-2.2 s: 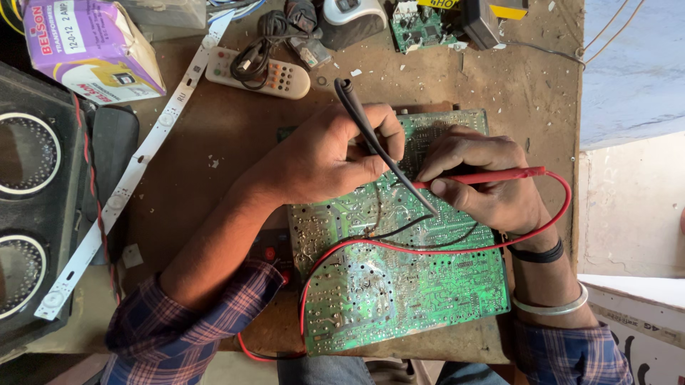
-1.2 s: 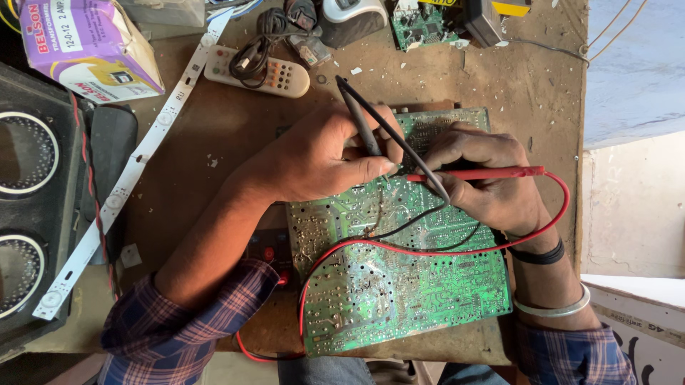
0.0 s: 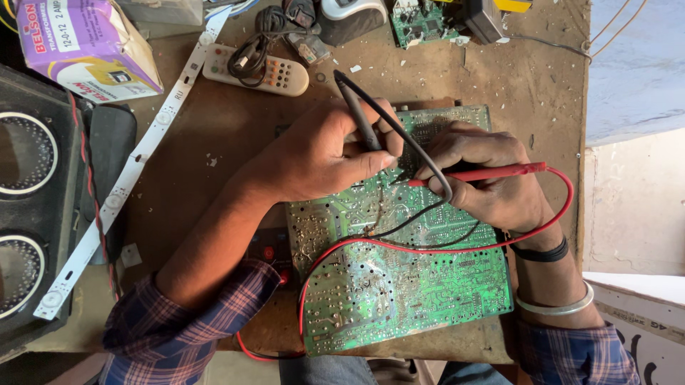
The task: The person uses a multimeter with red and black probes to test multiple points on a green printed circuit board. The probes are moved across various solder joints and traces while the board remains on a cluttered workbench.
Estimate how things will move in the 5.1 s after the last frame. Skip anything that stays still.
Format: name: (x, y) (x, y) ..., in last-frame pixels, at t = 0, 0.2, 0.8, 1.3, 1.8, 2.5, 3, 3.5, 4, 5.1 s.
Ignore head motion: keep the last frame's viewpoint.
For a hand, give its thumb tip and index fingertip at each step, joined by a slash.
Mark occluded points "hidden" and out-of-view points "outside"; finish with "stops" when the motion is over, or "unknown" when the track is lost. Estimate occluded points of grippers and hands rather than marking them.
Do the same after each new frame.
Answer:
black multimeter probe: (362, 122) (362, 123) (365, 125) (362, 127) (365, 133) (364, 137) (364, 136) (343, 105) (319, 78) (324, 108)
left hand: (390, 164)/(388, 154) (390, 162)/(391, 153) (388, 167)/(392, 155) (384, 174)/(388, 166) (384, 179)/(389, 171) (384, 180)/(389, 170) (384, 178)/(391, 167) (375, 147)/(378, 139) (372, 106)/(367, 99) (350, 140)/(356, 122)

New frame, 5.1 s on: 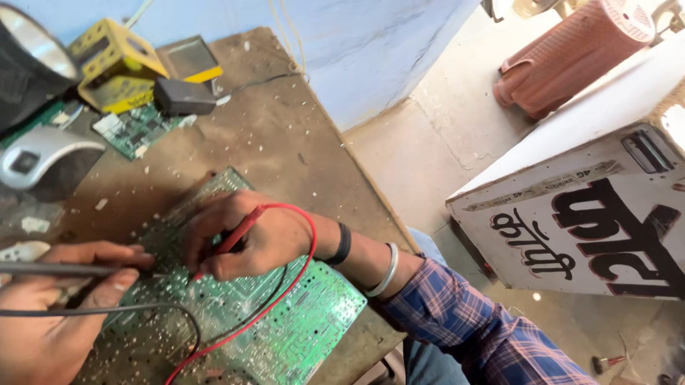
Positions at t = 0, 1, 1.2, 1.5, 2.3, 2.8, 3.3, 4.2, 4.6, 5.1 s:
red multimeter probe: (233, 237) (255, 224) (248, 228) (240, 234) (238, 238) (226, 243) (257, 224) (253, 224) (242, 232) (252, 243)
black multimeter probe: (75, 269) (96, 250) (92, 250) (82, 246) (69, 248) (38, 290) (79, 253) (69, 287) (87, 280) (96, 286)
left hand: (128, 274)/(127, 255) (153, 265)/(148, 249) (149, 263)/(145, 245) (145, 258)/(138, 242) (134, 265)/(131, 255) (114, 282)/(114, 272) (149, 260)/(148, 255) (137, 267)/(143, 245) (127, 270)/(129, 256) (148, 276)/(147, 258)
right hand: (212, 274)/(201, 268) (226, 250)/(221, 249) (212, 259)/(216, 249) (202, 267)/(209, 255) (210, 265)/(201, 267) (201, 277)/(187, 273) (224, 248)/(219, 243) (218, 244)/(209, 219) (209, 258)/(194, 237) (214, 265)/(210, 241)

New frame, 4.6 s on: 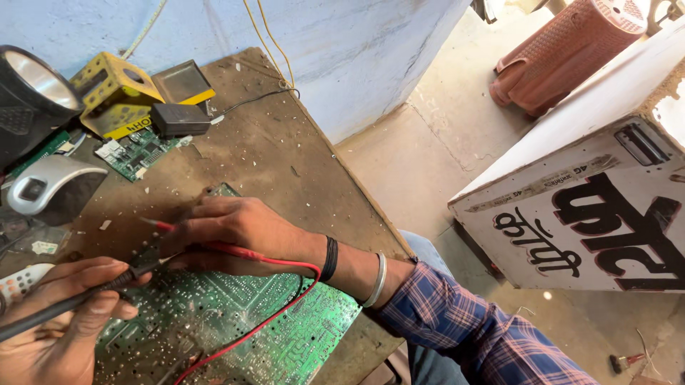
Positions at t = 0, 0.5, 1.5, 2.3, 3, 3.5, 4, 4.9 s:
red multimeter probe: (212, 245) (224, 255) (248, 220) (252, 217) (245, 224) (249, 218) (257, 212) (257, 217)
black multimeter probe: (70, 304) (82, 309) (42, 284) (51, 283) stops
left hand: (108, 291)/(111, 278) (132, 296)/(132, 278) (75, 283)/(92, 274) (103, 279)/(104, 272) (106, 279)/(105, 272) (105, 280)/(105, 273) (110, 282)/(109, 272) (110, 283)/(111, 274)
right hand: (181, 273)/(163, 254) (186, 279)/(181, 256) (212, 235)/(205, 243) (222, 236)/(212, 246) (214, 246)/(207, 253) (220, 238)/(219, 246) (227, 235)/(220, 245) (222, 240)/(220, 248)

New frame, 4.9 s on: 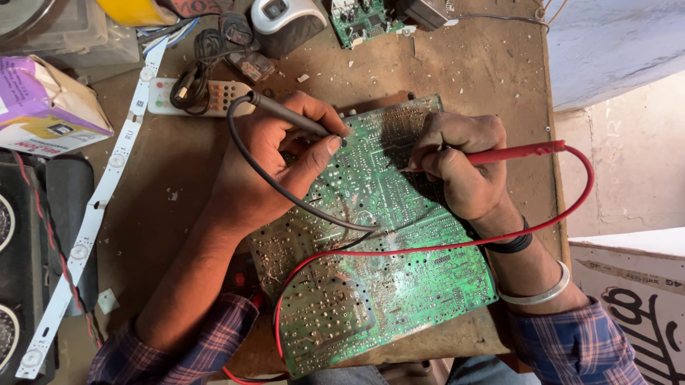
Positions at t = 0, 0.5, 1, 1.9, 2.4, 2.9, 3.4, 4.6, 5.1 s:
red multimeter probe: (490, 156) (478, 165) (459, 172) (460, 166) (461, 165) (474, 156) (459, 170) (462, 172) (474, 156)
right hand: (436, 158)/(424, 165) (426, 172)/(419, 177) (414, 183)/(411, 186) (419, 183)/(413, 186) (421, 178)/(408, 183) (426, 169)/(413, 175) (417, 185)/(411, 189) (416, 183)/(411, 189) (429, 167)/(411, 173)

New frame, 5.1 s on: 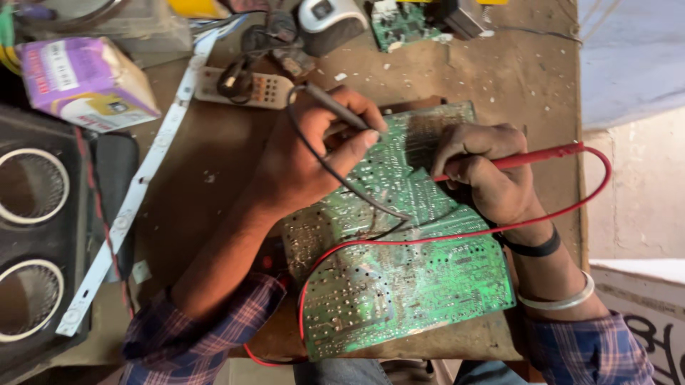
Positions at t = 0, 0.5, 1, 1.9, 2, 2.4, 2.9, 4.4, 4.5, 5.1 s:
red multimeter probe: (508, 161) (509, 159) (499, 164) (470, 167) (468, 168) (468, 176) (479, 176) (478, 183) (476, 183) (464, 200)
black multimeter probe: (342, 112) (339, 116) (337, 116) (350, 132) (351, 139) (344, 136) (339, 130) (218, 83) (204, 76) (320, 124)
left hand: (375, 137)/(374, 126) (368, 141)/(373, 132) (368, 140)/(372, 132) (389, 161)/(395, 131) (388, 167)/(393, 143) (382, 163)/(374, 157) (380, 156)/(374, 150) (175, 60)/(224, 60) (171, 50)/(219, 60) (366, 147)/(360, 146)
right hand: (463, 169)/(444, 173) (465, 152)/(448, 160) (457, 157)/(442, 163) (421, 165)/(419, 144) (421, 168)/(417, 148) (422, 178)/(415, 160) (419, 182)/(414, 172) (421, 189)/(413, 187) (420, 190)/(411, 188) (408, 209)/(400, 208)

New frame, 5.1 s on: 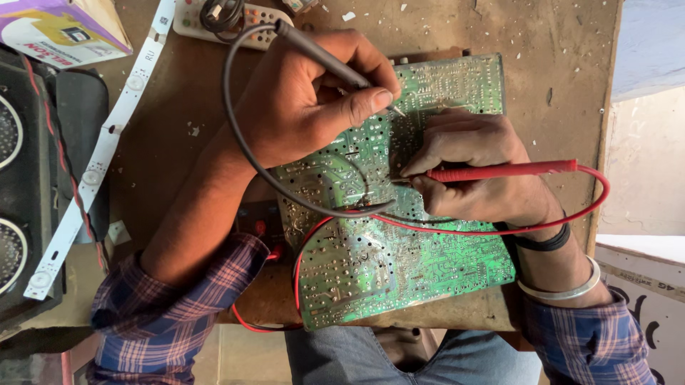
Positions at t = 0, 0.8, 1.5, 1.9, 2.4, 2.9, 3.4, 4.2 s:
red multimeter probe: (492, 171) (476, 172) (452, 133) (545, 139) (512, 147) (534, 129) (531, 133) (510, 140)
black multimeter probe: (335, 65) (313, 41) (321, 33) (340, 58) (357, 77) (357, 67) stops
large green circuit board: (392, 194) (390, 195) (413, 151) stops
left hand: (389, 100)/(380, 98) (375, 68)/(375, 58) (372, 46)/(373, 46) (398, 95)/(398, 71) (401, 107)/(404, 87) (406, 100)/(405, 83) (407, 100)/(408, 87) (410, 94)/(412, 79)
right hand: (426, 177)/(418, 175) (393, 187)/(396, 131) (391, 173)/(416, 79) (528, 109)/(479, 82) (456, 142)/(443, 137) (469, 112)/(468, 109) (461, 122)/(459, 114) (442, 138)/(441, 123)

